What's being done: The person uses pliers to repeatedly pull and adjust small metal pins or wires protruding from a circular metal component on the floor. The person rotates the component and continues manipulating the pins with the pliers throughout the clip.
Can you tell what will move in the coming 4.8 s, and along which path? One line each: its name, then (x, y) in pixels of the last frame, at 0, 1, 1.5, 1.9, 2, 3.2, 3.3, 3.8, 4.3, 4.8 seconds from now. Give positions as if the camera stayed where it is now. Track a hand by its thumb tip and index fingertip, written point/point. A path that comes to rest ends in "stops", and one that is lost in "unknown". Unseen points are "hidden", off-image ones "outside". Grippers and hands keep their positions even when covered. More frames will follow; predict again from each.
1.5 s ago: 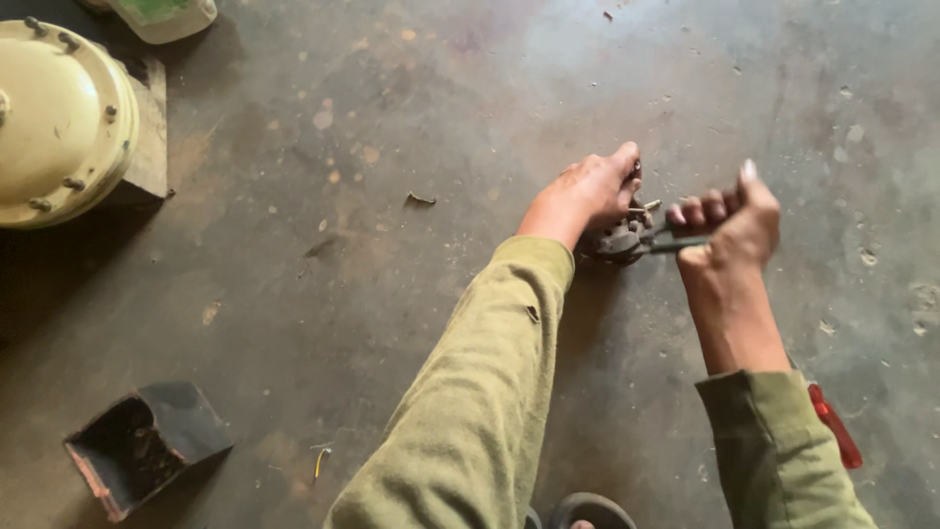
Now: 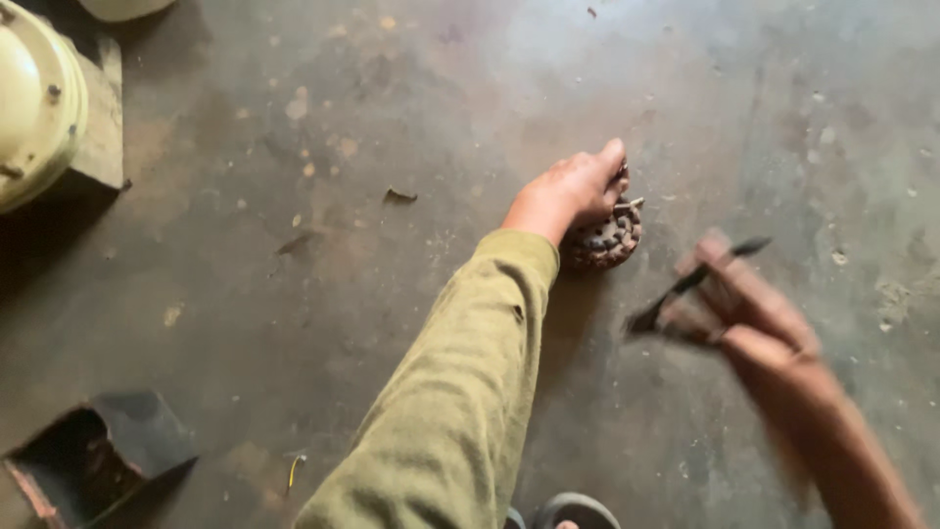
black-handled cutting pliers: (676, 301) (654, 230) (638, 235) (642, 246) (640, 242) (687, 393) (682, 400) (658, 379) (665, 297) (640, 247)
round metal component with protruding wires: (604, 235) (598, 235) (587, 237) (589, 229) (586, 228) (588, 231) (585, 232) (583, 245) stops
left hand: (622, 185)/(608, 166) (624, 181)/(612, 163) (614, 181)/(602, 164) (615, 183)/(604, 162) (613, 182)/(603, 161) (604, 182)/(598, 162) (600, 182)/(599, 161) (606, 216)/(626, 197) (596, 211)/(619, 197) (613, 213)/(623, 198)
right hand: (717, 332)/(710, 248) (706, 206)/(677, 170) (697, 127)/(674, 177) (744, 184)/(714, 216) (734, 182)/(707, 215) (794, 367)/(747, 363) (762, 368)/(717, 372) (672, 365)/(644, 344) (714, 339)/(710, 238) (684, 281)/(669, 186)

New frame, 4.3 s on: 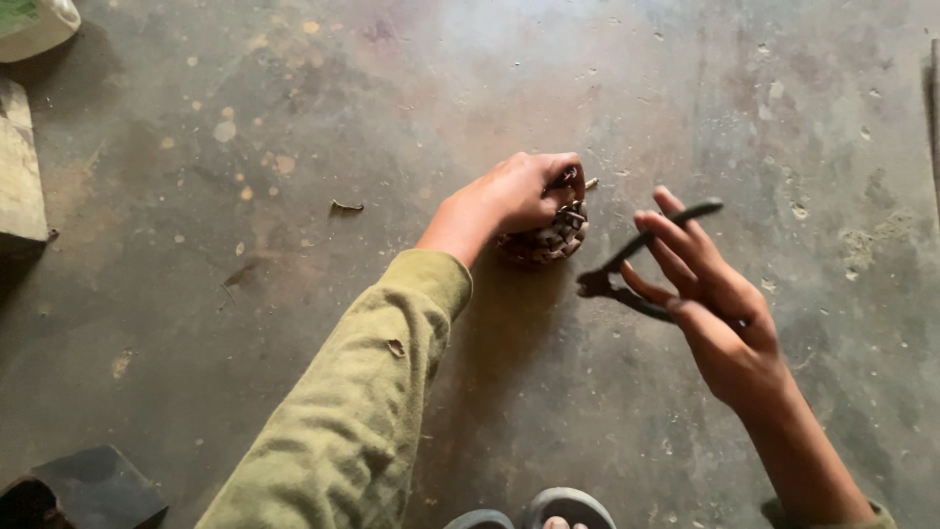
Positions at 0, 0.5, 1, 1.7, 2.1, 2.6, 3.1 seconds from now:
black-handled cutting pliers: (629, 276) (598, 229) (588, 235) (583, 219) (574, 204) (564, 202) (550, 182)
round metal component with protruding wires: (545, 235) (546, 235) (548, 234) (541, 222) (538, 221) (530, 220) (529, 219)
left hand: (555, 196)/(576, 178) (572, 195)/(581, 178) (581, 190)/(592, 176) (571, 174)/(569, 157) (557, 173)/(558, 149) (552, 166)/(547, 149) (531, 174)/(535, 157)
right hand: (681, 313)/(665, 211) (646, 258)/(618, 163) (642, 262)/(619, 156) (636, 179)/(614, 125) (601, 136)/(587, 131) (569, 166)/(567, 144) (546, 134)/(542, 133)

